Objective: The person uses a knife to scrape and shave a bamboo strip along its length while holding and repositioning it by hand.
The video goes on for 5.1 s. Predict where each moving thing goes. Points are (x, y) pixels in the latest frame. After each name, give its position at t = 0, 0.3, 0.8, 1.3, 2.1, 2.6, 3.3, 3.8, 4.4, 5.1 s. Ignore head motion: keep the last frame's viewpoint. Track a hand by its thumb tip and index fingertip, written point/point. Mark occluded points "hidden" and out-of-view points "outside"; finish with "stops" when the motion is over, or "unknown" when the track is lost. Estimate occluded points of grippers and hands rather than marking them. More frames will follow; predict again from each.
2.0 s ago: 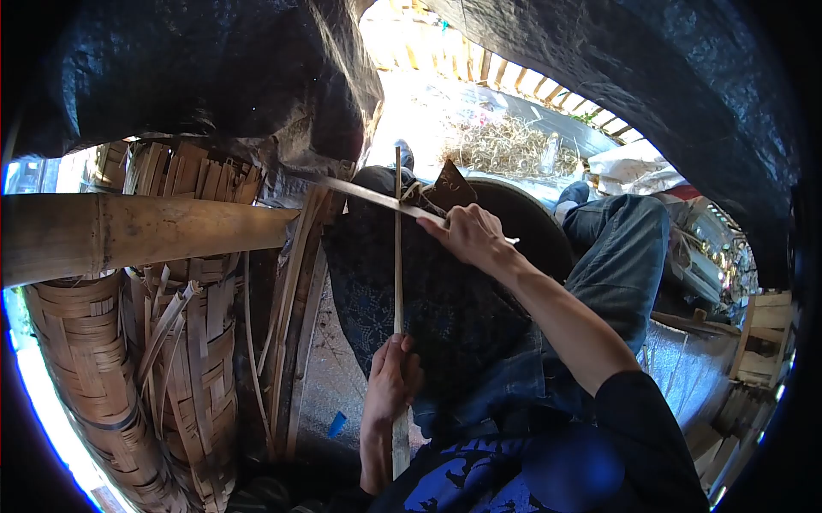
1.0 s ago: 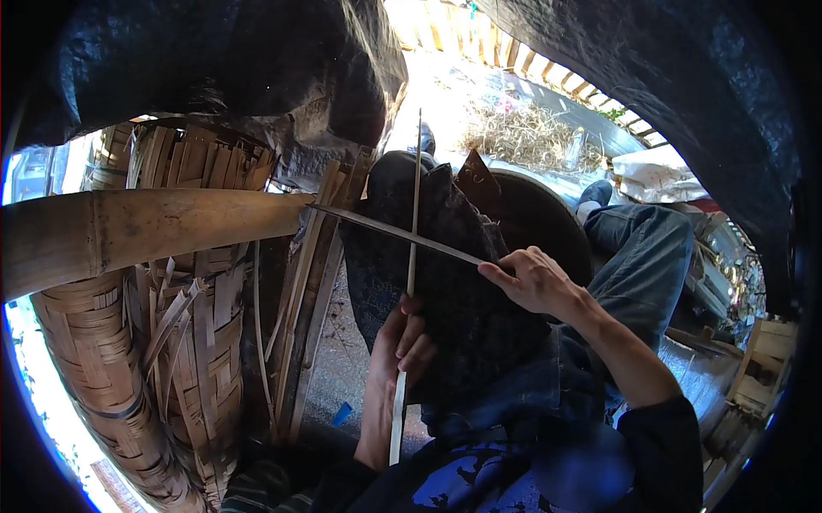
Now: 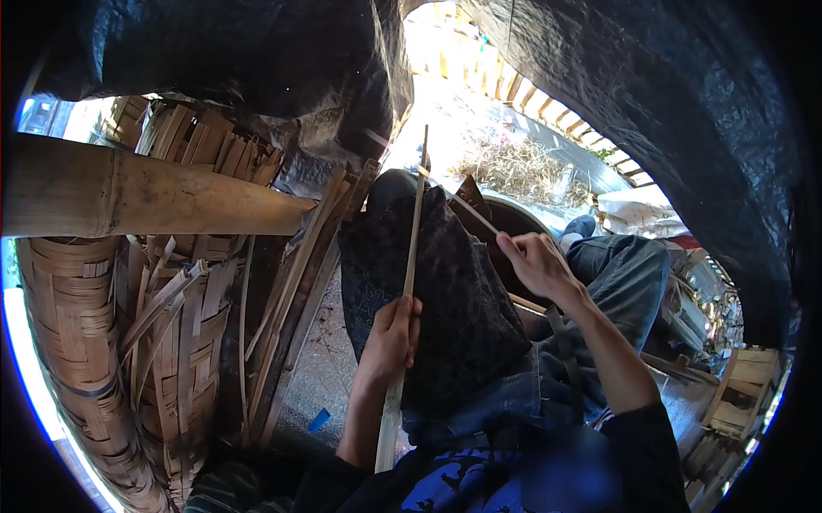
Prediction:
thin bamboo strip: (407, 292) (416, 290) (420, 301) (411, 315) (407, 358) (410, 324) (398, 344) (397, 316) (420, 285) (410, 291)
long-bladed knife: (465, 205) (443, 249) (434, 248) (420, 231) (426, 203) (435, 225) (416, 220) (453, 201) (562, 248) (427, 255)
left hand: (404, 294)/(420, 313) (419, 275)/(430, 295) (420, 298)/(424, 310) (410, 335)/(420, 354) (404, 406)/(414, 426) (401, 367)/(413, 386) (391, 396)/(405, 413) (391, 365)/(403, 383) (416, 297)/(431, 316) (411, 288)/(422, 303)
right hand: (497, 236)/(520, 268) (489, 277)/(516, 298) (475, 273)/(502, 295) (454, 251)/(481, 270) (444, 226)/(466, 245) (467, 248)/(495, 275) (439, 236)/(465, 255) (473, 215)/(494, 254) (558, 247)/(572, 278) (470, 277)/(497, 294)

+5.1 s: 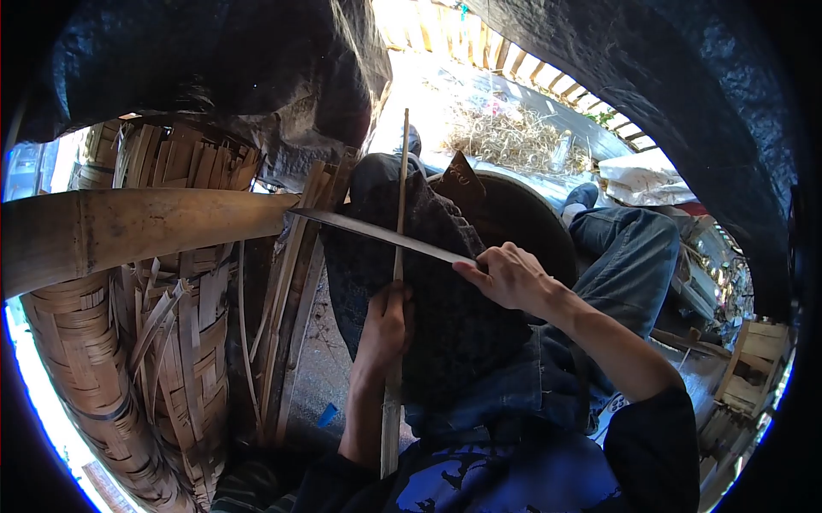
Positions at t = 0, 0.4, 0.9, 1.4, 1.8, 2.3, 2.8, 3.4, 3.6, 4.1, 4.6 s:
thin bamboo strip: (397, 285) (394, 298) (396, 294) (393, 303) (398, 313) (387, 288) (390, 315) (397, 277) (399, 274) (401, 292) (394, 307)
long-bladed knife: (414, 244) (405, 239) (407, 226) (404, 228) (432, 179) (420, 244) (418, 229) (447, 210) (426, 248) (414, 243) (404, 228)
left hand: (397, 283)/(411, 296) (391, 307)/(408, 325) (396, 311)/(402, 316) (389, 307)/(406, 323) (391, 333)/(406, 350) (378, 297)/(380, 302) (379, 334)/(382, 346) (399, 277)/(413, 297) (399, 274)/(412, 293) (399, 300)/(412, 314) (393, 322)/(411, 339)
right hand: (460, 265)/(493, 280) (449, 258)/(483, 274) (446, 253)/(481, 263) (435, 248)/(472, 260) (459, 206)/(481, 242) (465, 269)/(493, 284) (452, 248)/(474, 256) (491, 253)/(512, 260) (473, 272)/(503, 284) (457, 268)/(493, 285) (443, 247)/(480, 265)

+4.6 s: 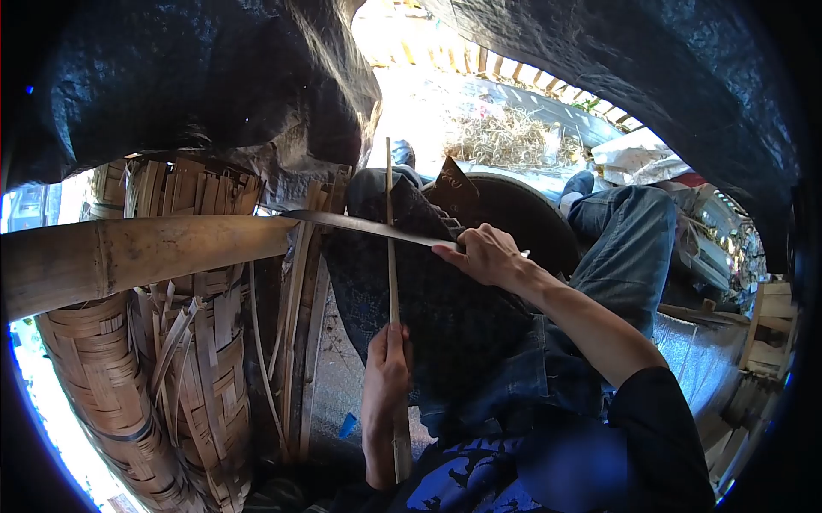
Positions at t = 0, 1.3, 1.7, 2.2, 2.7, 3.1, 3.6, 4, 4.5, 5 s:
thin bamboo strip: (393, 308) (394, 281) (398, 282) (412, 297) (379, 291) (375, 275) (375, 291) (382, 311) (388, 272) (393, 283)
long-bladed knife: (398, 233) (463, 191) (406, 237) (417, 215) (458, 175) (397, 239) (391, 233) (396, 184) (423, 210) (407, 240)
left hand: (394, 321)/(413, 337) (388, 288)/(406, 303) (397, 278)/(400, 285) (416, 307)/(412, 319) (374, 297)/(395, 313) (369, 273)/(383, 283) (368, 302)/(371, 307) (376, 327)/(377, 335) (387, 267)/(405, 284) (392, 280)/(404, 292)
right hand: (436, 247)/(476, 261) (484, 207)/(521, 237) (452, 252)/(493, 264) (447, 233)/(482, 255) (468, 184)/(495, 222) (443, 250)/(483, 266) (432, 246)/(472, 260) (424, 201)/(457, 225) (471, 237)/(502, 257) (451, 250)/(486, 264)

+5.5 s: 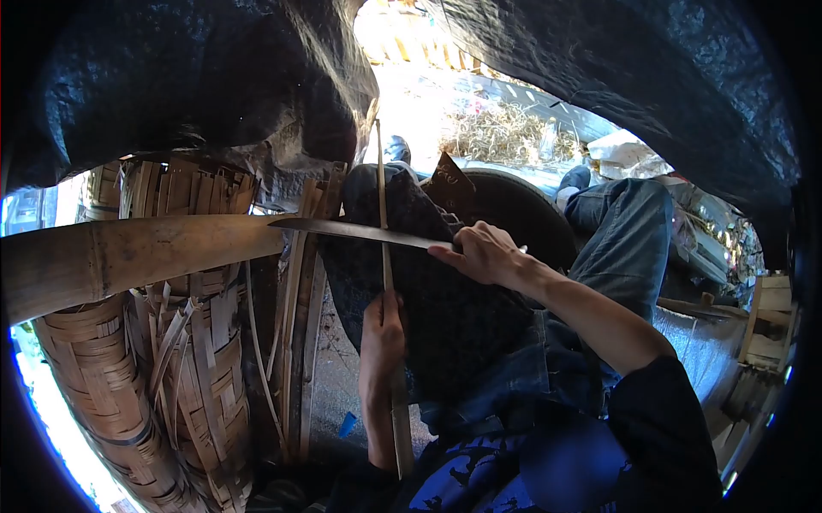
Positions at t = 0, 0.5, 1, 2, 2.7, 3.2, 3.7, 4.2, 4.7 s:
thin bamboo strip: (388, 289) (387, 284) (385, 299) (392, 306) (395, 280) (398, 278) (402, 282) (416, 296) (382, 275)
long-bladed knife: (393, 236) (393, 228) (403, 174) (406, 188) (427, 237) (425, 255) (428, 249) (430, 199) (417, 224)
left hand: (395, 294)/(398, 297) (389, 283)/(391, 283) (384, 301)/(400, 314) (393, 316)/(408, 332) (396, 279)/(393, 294) (401, 282)/(396, 292) (405, 287)/(399, 294) (416, 301)/(414, 303) (376, 280)/(390, 298)
right hand: (433, 249)/(471, 260) (431, 244)/(469, 253) (433, 192)/(466, 222) (433, 201)/(465, 225) (472, 256)/(499, 275) (473, 271)/(497, 282) (473, 277)/(502, 269) (452, 221)/(488, 237) (461, 248)/(497, 269)

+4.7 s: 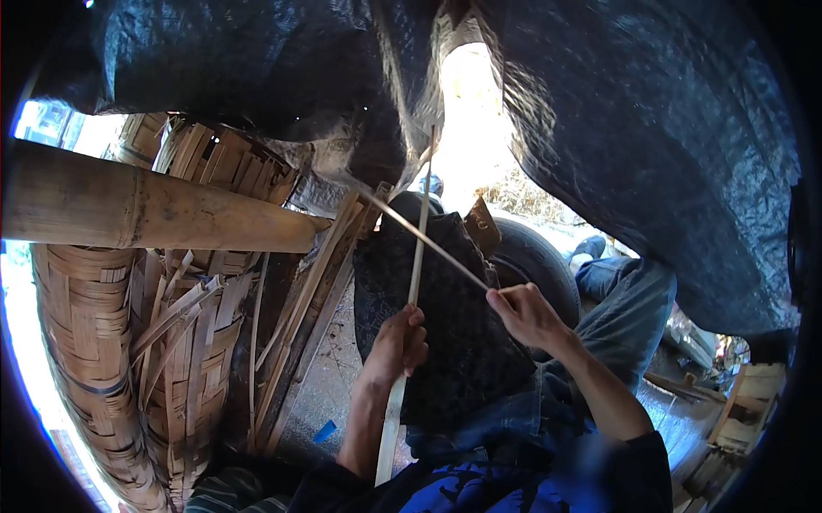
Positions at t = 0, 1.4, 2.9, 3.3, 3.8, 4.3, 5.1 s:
thin bamboo strip: (412, 301) (412, 318) (417, 312) (418, 318) (417, 337) (420, 293) (430, 313)
long-bladed knife: (452, 262) (445, 292) (478, 238) (468, 232) (461, 197) (453, 270) (458, 283)
left hand: (404, 304)/(415, 324) (408, 329)/(409, 340) (416, 331)/(427, 350) (424, 353)/(421, 356) (417, 367)/(423, 378) (425, 291)/(416, 305) (433, 308)/(425, 314)
right hand: (488, 293)/(513, 318) (481, 316)/(501, 325) (513, 263)/(507, 241) (510, 244)/(490, 238) (474, 211)/(495, 237) (494, 294)/(521, 314) (490, 308)/(513, 328)

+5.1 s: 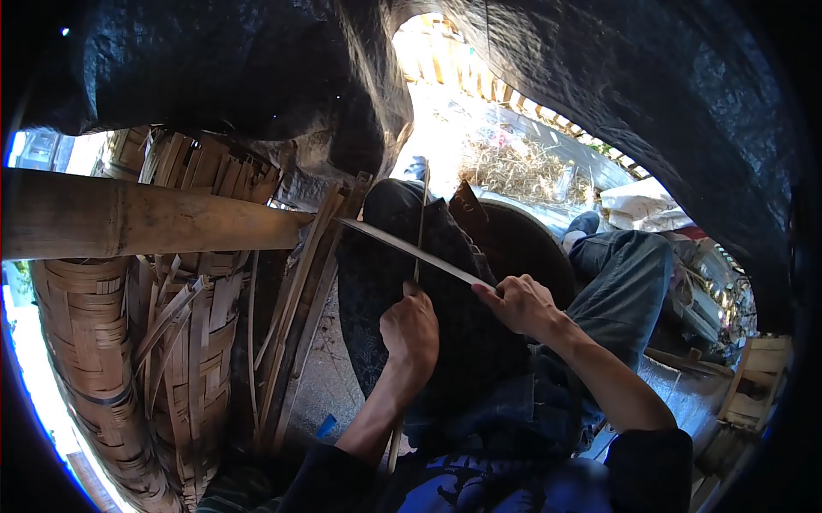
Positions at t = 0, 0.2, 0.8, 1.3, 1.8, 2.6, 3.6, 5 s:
thin bamboo strip: (415, 298) (418, 303) (412, 283) (412, 290) (406, 293) (387, 283) (381, 299) (406, 284)
long-bladed knife: (442, 264) (442, 244) (437, 262) (433, 264) (426, 215) (430, 266) (406, 242) (436, 255)
left hand: (418, 291)/(410, 299) (422, 295)/(414, 304) (410, 291)/(409, 294) (413, 288)/(407, 294) (408, 294)/(404, 301) (379, 285)/(388, 297) (375, 314)/(372, 322) (407, 279)/(418, 298)
right hand: (475, 287)/(504, 307) (467, 268)/(498, 292) (473, 288)/(498, 312) (470, 288)/(489, 302) (451, 234)/(476, 260) (467, 286)/(492, 306) (442, 259)/(477, 280) (473, 275)/(506, 298)

